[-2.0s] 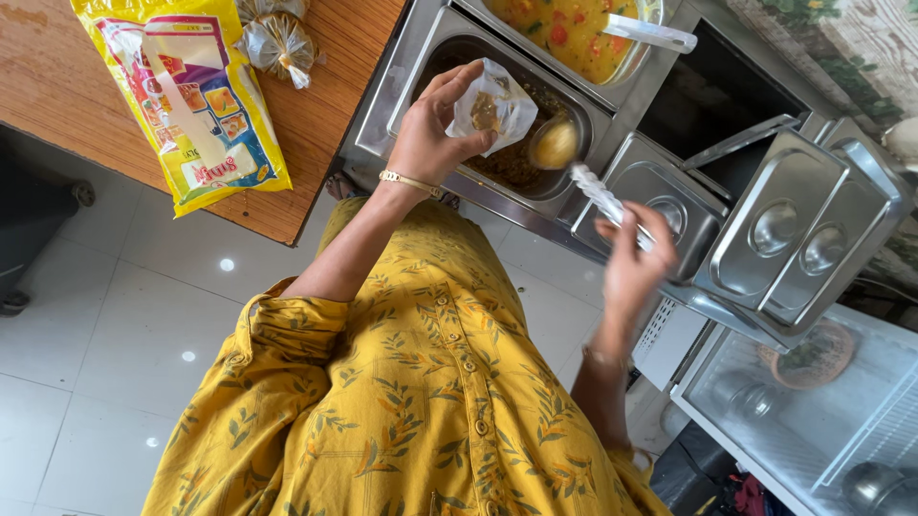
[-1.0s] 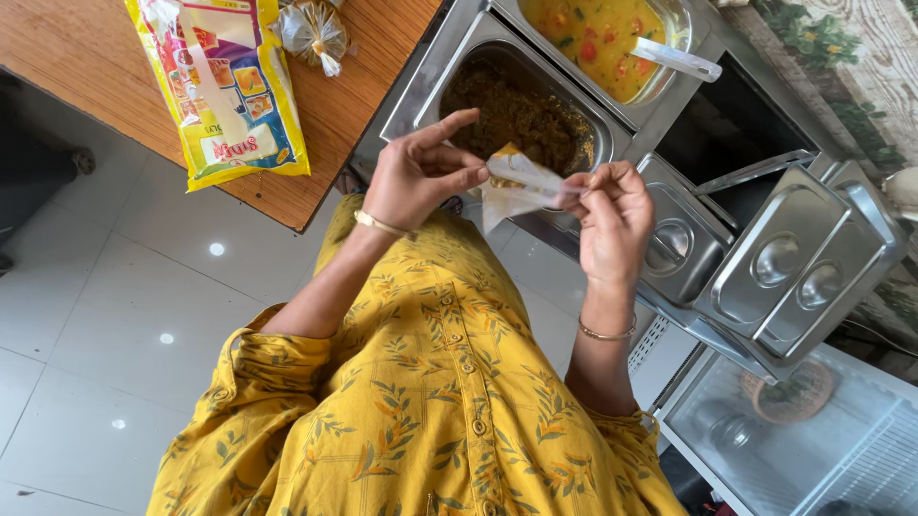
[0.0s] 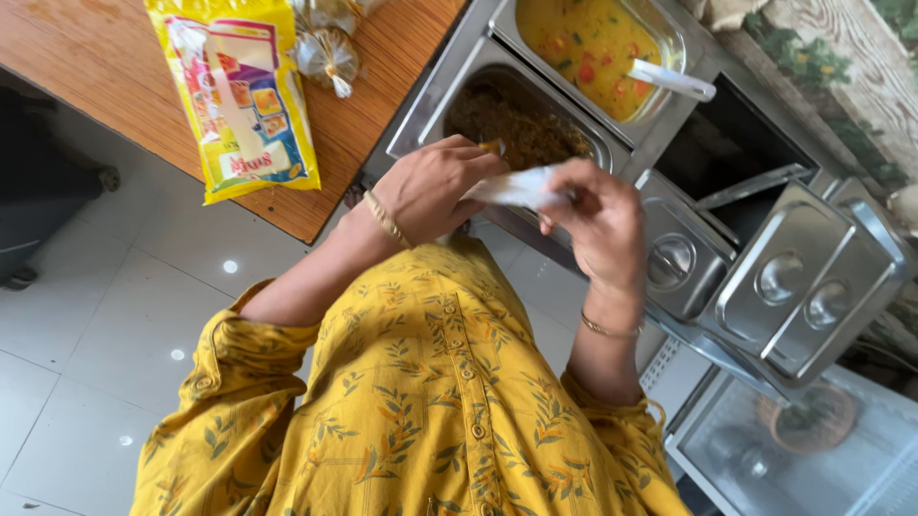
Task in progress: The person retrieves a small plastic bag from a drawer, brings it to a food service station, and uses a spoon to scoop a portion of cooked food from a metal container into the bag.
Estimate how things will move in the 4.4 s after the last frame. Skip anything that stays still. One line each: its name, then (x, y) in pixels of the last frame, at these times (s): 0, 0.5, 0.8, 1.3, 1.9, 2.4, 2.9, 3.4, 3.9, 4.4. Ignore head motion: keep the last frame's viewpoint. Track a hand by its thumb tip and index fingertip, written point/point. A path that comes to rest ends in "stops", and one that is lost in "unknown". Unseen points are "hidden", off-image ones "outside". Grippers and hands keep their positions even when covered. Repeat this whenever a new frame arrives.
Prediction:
small clear plastic bag: (509, 183) (473, 132) (476, 154) (451, 180) (412, 199) (365, 8) stops
small clear plastic bag: hidden hidden hidden hidden hidden hidden hidden (223, 115) (194, 129) (234, 179)
left hand: (484, 203)/(498, 172) (459, 139)/(417, 111) (463, 204)/(449, 160) (426, 187)/(386, 138) (372, 204)/(350, 118) (252, 145)/(235, 113) (258, 134)/(250, 131) (180, 130)/(188, 123) (159, 151)/(166, 145) (164, 183)/(191, 173)
right hand: (543, 209)/(547, 193) (478, 182)/(481, 177) (491, 174)/(494, 162) (442, 184)/(440, 167) (388, 176)/(385, 168) (395, 57)/(396, 39) (430, 136)/(426, 129) (404, 153)/(402, 145) (233, 116)/(207, 57) (243, 65)/(194, 28)

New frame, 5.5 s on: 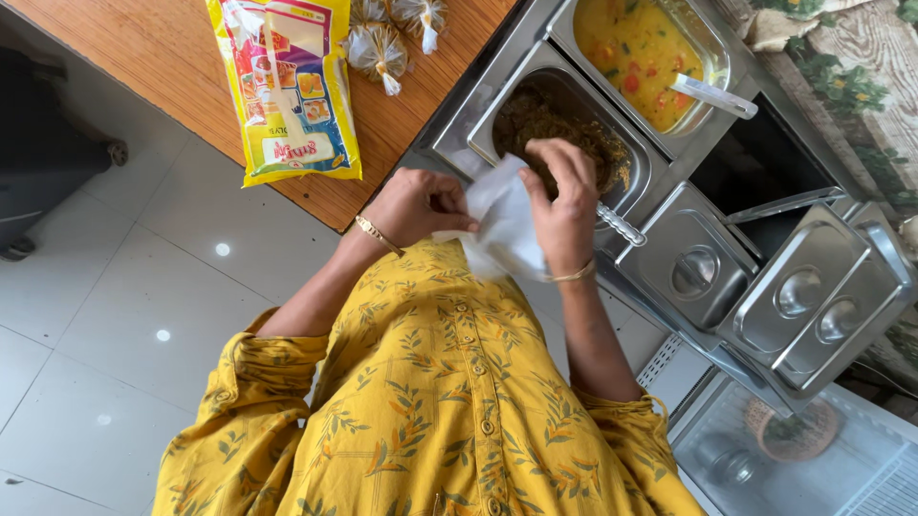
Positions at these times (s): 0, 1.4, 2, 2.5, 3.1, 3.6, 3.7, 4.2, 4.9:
steel serving spoon: (611, 218) (611, 218) (611, 218) (580, 182) (564, 150) (553, 163) (557, 171) (612, 192) (647, 181)
small clear plastic bag: (501, 219) (549, 165) (499, 173) (455, 44) (480, 86) (490, 81) (493, 78) (536, 79) (562, 106)
left hand: (472, 226)/(450, 214) (501, 196)/(509, 187) (481, 198)/(520, 176) (410, 95)/(434, 36) (471, 133)/(501, 97) (487, 125)/(507, 84) (492, 122)/(511, 90) (535, 151)/(579, 91) (549, 151)/(547, 65)
right hand: (523, 171)/(537, 147) (582, 207)/(592, 212) (557, 217)/(561, 204) (595, 208)/(598, 197) (582, 162)/(578, 155) (598, 189)/(592, 183) (606, 206)/(601, 199) (659, 252)/(656, 239) (689, 235)/(691, 223)

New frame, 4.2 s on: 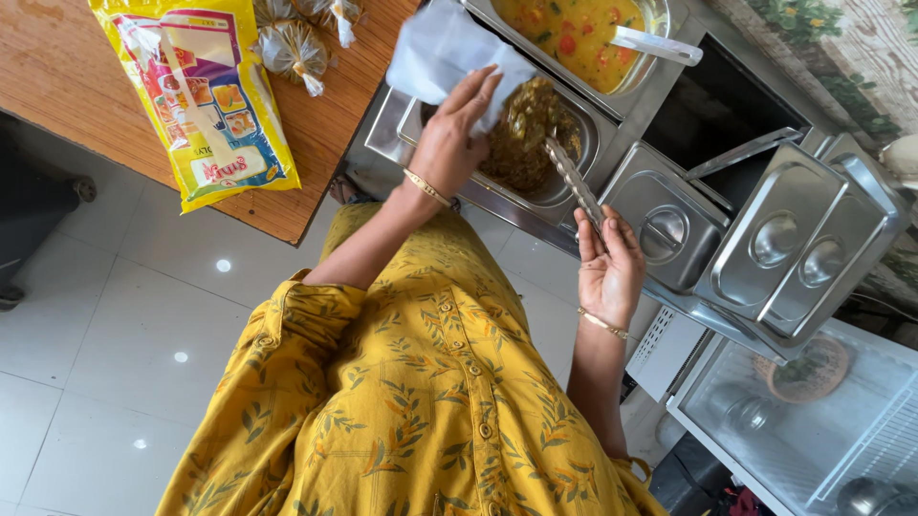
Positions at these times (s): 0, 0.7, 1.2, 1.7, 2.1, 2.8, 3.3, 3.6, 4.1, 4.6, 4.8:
steel serving spoon: (562, 163) (593, 150) (501, 142) (563, 162) (586, 139) (569, 181) hidden hidden hidden hidden hidden
small clear plastic bag: (452, 57) (479, 83) (450, 74) (474, 65) (500, 97) (507, 108) (516, 166) (507, 192) (494, 223) (490, 198) (479, 209)
left hand: (467, 134)/(498, 64) (474, 134)/(455, 41) (450, 129)/(418, 20) (473, 120)/(451, 12) (507, 144)/(501, 48) (501, 147)/(493, 74) (466, 180)/(476, 150) (460, 203)/(459, 149) (492, 247)/(508, 215) (462, 226)/(473, 205) (455, 236)/(473, 173)
right hand: (613, 221)/(609, 208) (637, 202)/(638, 188) (536, 143)/(531, 139) (624, 214)/(620, 203) (655, 228)/(658, 214) (615, 206)/(614, 199) (552, 178)/(557, 154) (576, 187)/(578, 179) (511, 216)/(519, 198) (507, 215)/(507, 200) (546, 204)/(552, 191)

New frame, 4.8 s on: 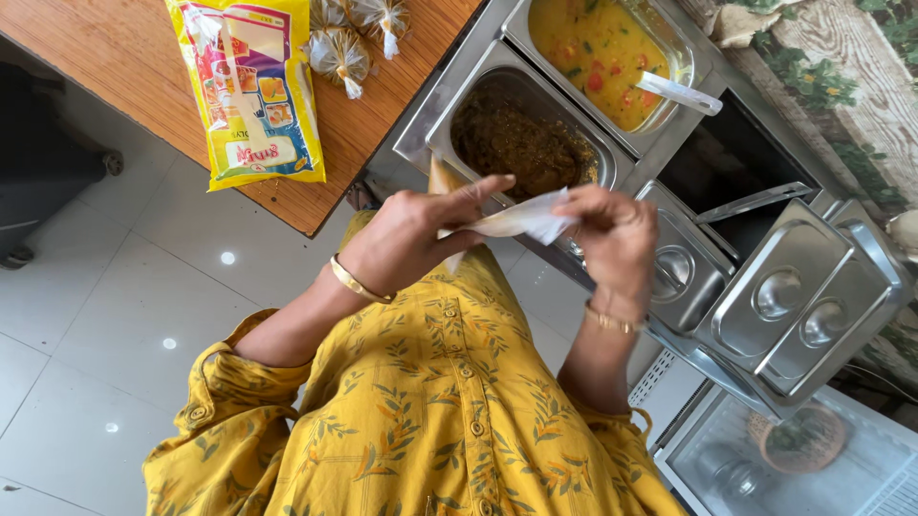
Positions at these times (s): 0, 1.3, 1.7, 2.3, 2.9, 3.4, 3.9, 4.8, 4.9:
small clear plastic bag: (495, 218) (409, 158) (392, 212) (327, 15) stops
small clear plastic bag: hidden hidden hidden hidden hidden (213, 102) (386, 161) (549, 174) (552, 174)
left hand: (469, 239)/(494, 182) (399, 170)/(356, 143) (387, 218)/(386, 145) (233, 126)/(226, 79) (257, 120)/(245, 121) (190, 120)/(190, 114) (335, 140)/(359, 127) (539, 223)/(528, 209) (534, 233)/(524, 218)
right hand: (560, 220)/(567, 209) (397, 198)/(401, 178) (396, 190)/(392, 179) (331, 41)/(329, 44) (384, 145)/(382, 130) (371, 152)/(369, 139) (396, 152)/(396, 132) (533, 234)/(576, 179) (538, 215)/(591, 166)

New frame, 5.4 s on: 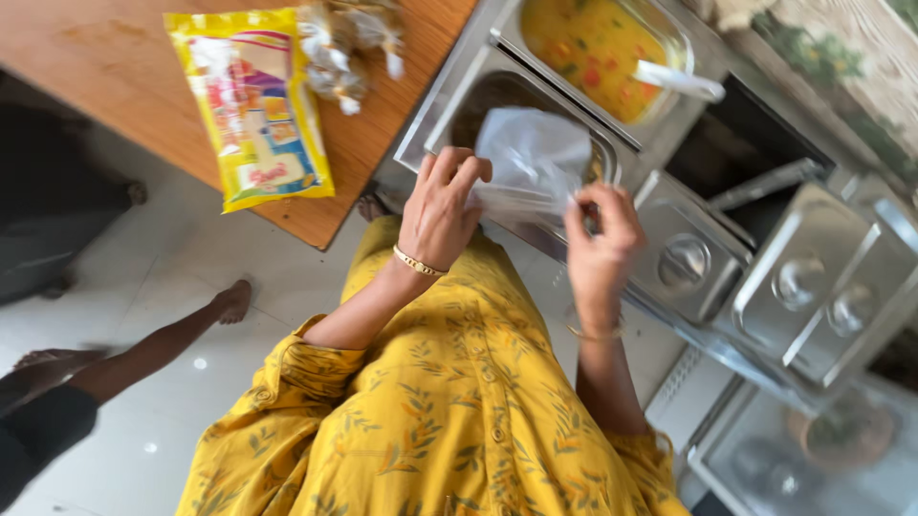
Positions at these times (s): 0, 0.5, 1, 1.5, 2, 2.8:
steel serving spoon: hidden hidden hidden hidden (566, 194) (525, 164)
small clear plastic bag: (529, 162) (518, 198) (485, 146) (436, 153) (399, 121) (412, 119)
left hand: (469, 209)/(481, 181) (494, 228)/(489, 194) (465, 201)/(494, 179) (423, 192)/(450, 148) (386, 155)/(410, 112) (410, 160)/(424, 108)
right hand: (573, 202)/(580, 195) (553, 226)/(583, 188) (527, 166)/(528, 146) (520, 199)/(520, 188) (571, 208)/(576, 195) (547, 165)/(542, 160)

